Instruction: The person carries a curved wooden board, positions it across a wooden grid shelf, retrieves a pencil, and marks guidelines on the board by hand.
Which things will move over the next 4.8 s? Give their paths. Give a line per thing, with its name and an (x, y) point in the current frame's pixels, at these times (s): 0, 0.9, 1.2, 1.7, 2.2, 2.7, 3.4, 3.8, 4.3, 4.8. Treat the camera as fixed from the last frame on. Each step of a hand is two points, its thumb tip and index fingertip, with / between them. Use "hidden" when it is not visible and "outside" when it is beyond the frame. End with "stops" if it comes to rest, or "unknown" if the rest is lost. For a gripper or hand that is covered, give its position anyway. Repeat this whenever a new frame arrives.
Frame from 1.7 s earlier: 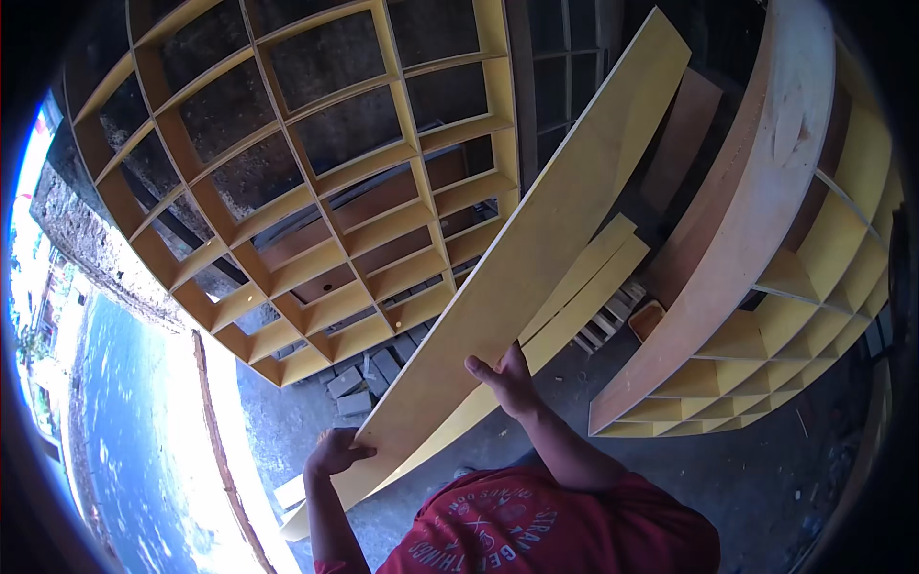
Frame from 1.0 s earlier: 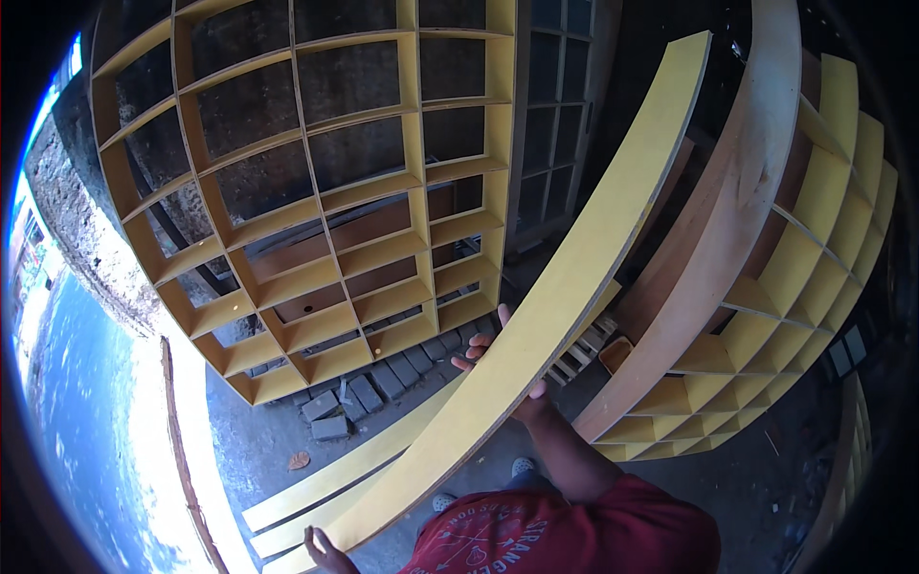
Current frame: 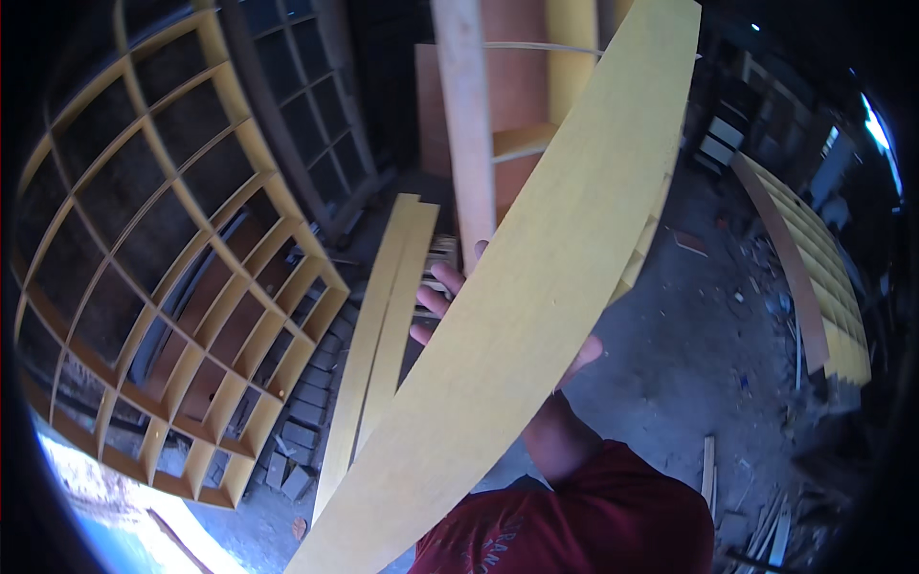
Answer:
long yellow wooden board: (510, 323) (771, 426) (796, 401) (802, 380) (826, 363) (841, 356) (847, 348) (844, 350) (839, 340) (829, 341)
left hand: (310, 510)/(321, 513) (616, 448)/(603, 439) (685, 405)/(672, 400) (755, 377)/(750, 369) (779, 348)/(775, 343) (812, 342)/(808, 340) (845, 348)/(841, 345) (842, 352)/(840, 351) (855, 360)/(852, 359) (807, 325)/(801, 324)
right hand: (612, 338)/(483, 244) (815, 431)/(812, 408) (837, 413)/(832, 396) (793, 385)/(791, 377) (830, 367)/(829, 361) (846, 359)/(845, 357) (857, 353)/(857, 352) (847, 368)/(845, 368) (847, 360)/(846, 359) (836, 345)/(829, 352)

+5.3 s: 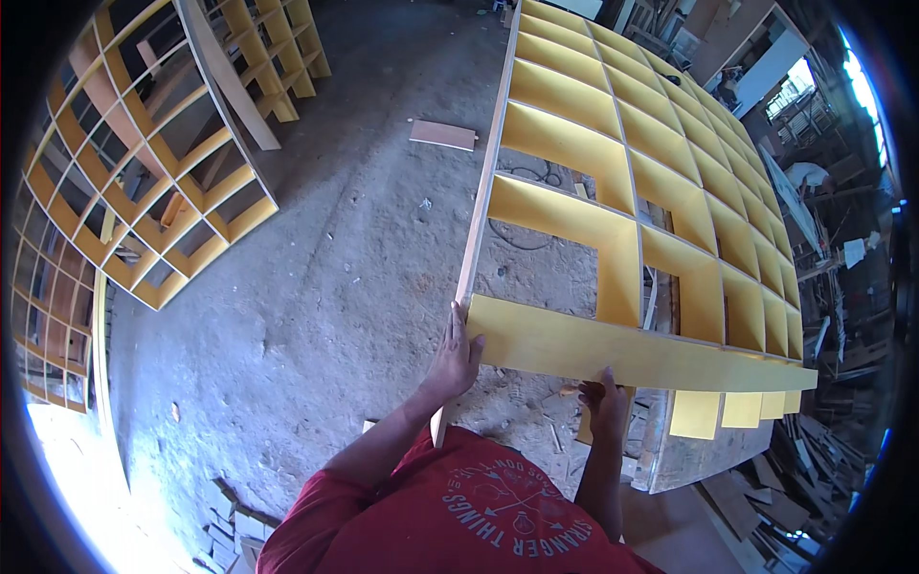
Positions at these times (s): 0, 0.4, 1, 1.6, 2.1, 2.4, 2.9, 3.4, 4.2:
long yellow wooden board: (643, 359) (641, 361) (638, 360) (636, 359) (640, 363) (635, 360) (682, 366) (684, 362) (713, 365)
left hand: (477, 337)/(455, 305) (475, 341)/(461, 305) (468, 337)/(458, 305) (447, 349)/(441, 327) (429, 363)/(431, 357) (465, 388)/(469, 349) (492, 360)/(519, 339) (475, 354)/(511, 331) (534, 348)/(502, 344)
right hand: (611, 369)/(599, 371) (607, 373)/(598, 372) (604, 373)/(593, 371) (607, 374)/(596, 374) (614, 376)/(605, 375) (616, 376)/(607, 372) (597, 369)/(590, 367) (592, 388)/(585, 384) (673, 399)/(656, 393)

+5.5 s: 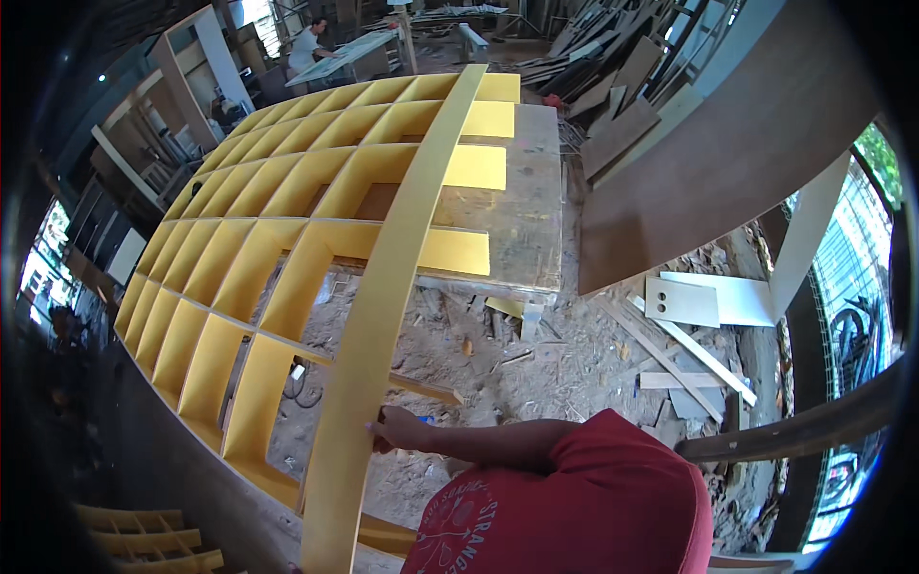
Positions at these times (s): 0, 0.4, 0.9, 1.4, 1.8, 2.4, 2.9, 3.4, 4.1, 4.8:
long yellow wooden board: (399, 247) (392, 286) (381, 313) (346, 328) (341, 326) (344, 299) (344, 259) (350, 271) (354, 268) (352, 259)
left hand: (307, 566)/outside (302, 550)/(309, 572) outside outside outside outside outside outside outside (334, 484)/(273, 465)
right hand: (367, 422)/(369, 431) (375, 413)/(380, 416) (376, 407)/(378, 411) (350, 421)/(358, 405) (379, 306)/(385, 290) (377, 265)/(385, 244) (360, 272)/(368, 245) (363, 290)/(374, 262) stops

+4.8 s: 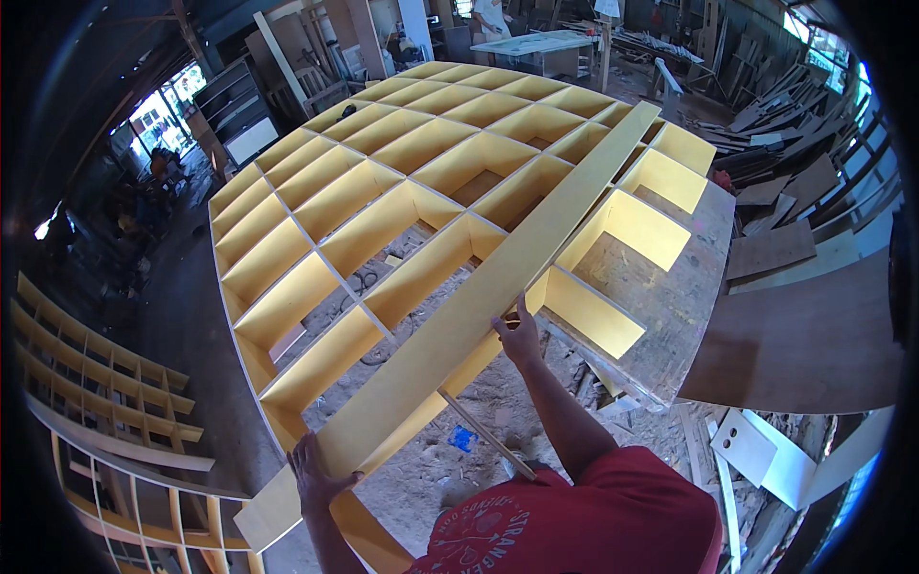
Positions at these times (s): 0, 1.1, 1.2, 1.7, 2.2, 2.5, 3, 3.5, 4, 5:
long yellow wooden board: (500, 280) (491, 288) (490, 288) (495, 286) (422, 360) (382, 395) (385, 393) (354, 419) (343, 421) (604, 214)
left hand: (361, 480)/(310, 435) (351, 476)/(310, 432) (351, 476)/(309, 432) (345, 472)/(305, 428) (357, 462)/(307, 430) (355, 464)/(300, 442) (362, 458)/(313, 433) (343, 523)/(309, 490) (281, 560)/(270, 541) (230, 453)/(232, 448)
right hand: (492, 320)/(521, 293) (444, 300)/(455, 283) (442, 300)/(454, 282) (439, 299)/(455, 280) (455, 288)/(462, 282) (443, 285)/(450, 275) (426, 350)/(435, 313) (347, 454)/(360, 416) (325, 467)/(357, 433) (228, 423)/(250, 411)

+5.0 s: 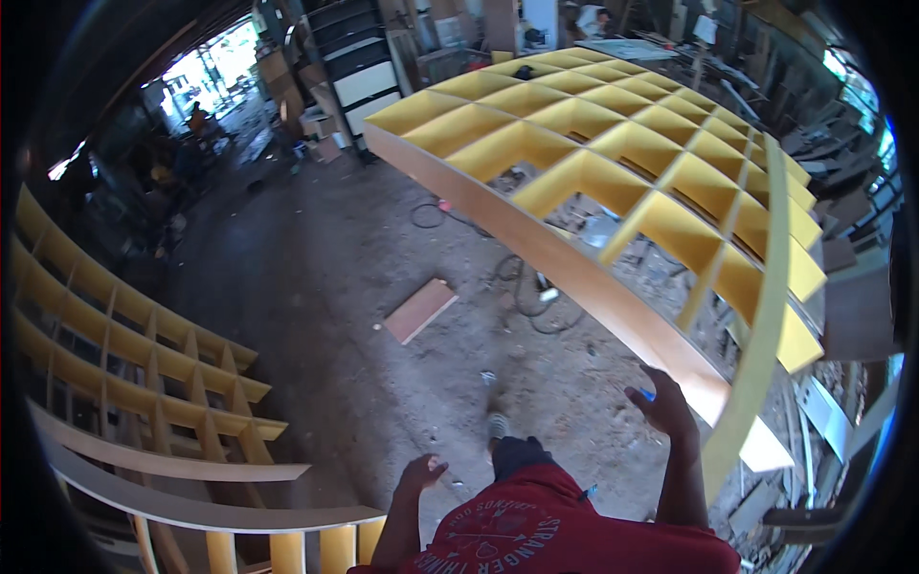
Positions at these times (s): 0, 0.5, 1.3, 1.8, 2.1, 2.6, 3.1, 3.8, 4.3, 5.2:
left hand: (446, 465)/(435, 456) (380, 448)/(375, 462) (327, 167)/(328, 167) (320, 164)/(321, 167) (344, 128)/(347, 132) (376, 108)/(380, 110) (426, 87)/(430, 89) (498, 58)/(505, 60) (518, 68)/(524, 70) (519, 74)/(520, 74)
right hand: (627, 393)/(645, 368) (432, 216)/(438, 199) (350, 147)/(357, 143) (372, 114)/(379, 106) (383, 113)/(396, 114) (403, 86)/(414, 89) (469, 63)/(476, 64) (514, 72)/(518, 76) (560, 111)/(563, 114) (536, 83)/(538, 88)

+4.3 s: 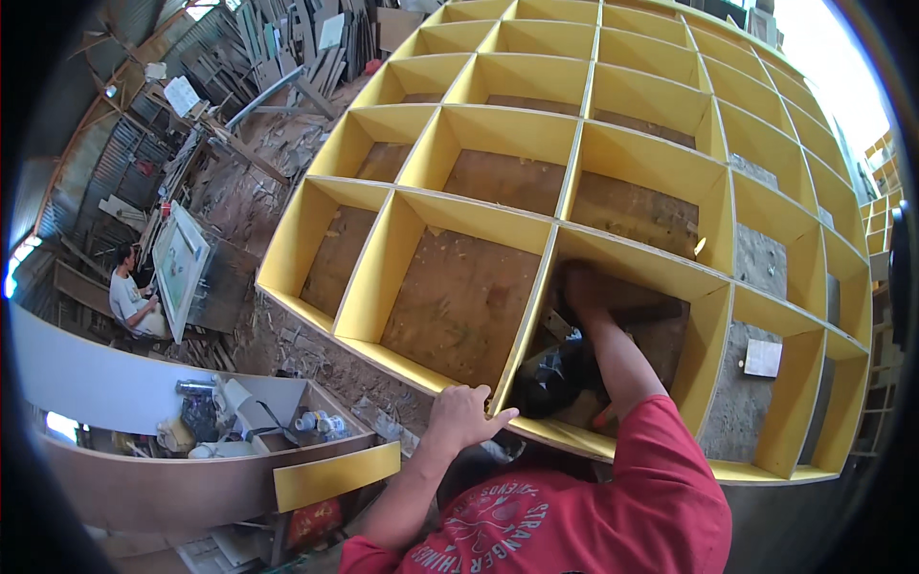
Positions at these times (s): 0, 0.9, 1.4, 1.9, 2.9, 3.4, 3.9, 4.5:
green pencil: hidden (607, 299) (652, 345) (599, 404) hidden hidden hidden hidden
black plastic bag: (553, 377) (553, 377) (553, 377) (553, 377) (575, 419) (572, 391) stops
metal try square: (563, 330) (563, 330) (563, 330) (563, 330) (563, 330) (566, 334) (552, 350) hidden
left hand: (515, 415)/(481, 402) (501, 413)/(474, 416) (502, 403)/(477, 400) (516, 398)/(509, 363) (502, 364)/(502, 357) (502, 363)/(504, 358) (496, 362)/(497, 357) (552, 386)/(557, 382)
right hand: (566, 276)/(562, 271) (613, 313)/(607, 310) (651, 355)/(643, 347) (598, 414)/(605, 413) (583, 422)/(585, 421) (581, 367)/(593, 342) (590, 373)/(597, 390) (609, 372)/(608, 375)

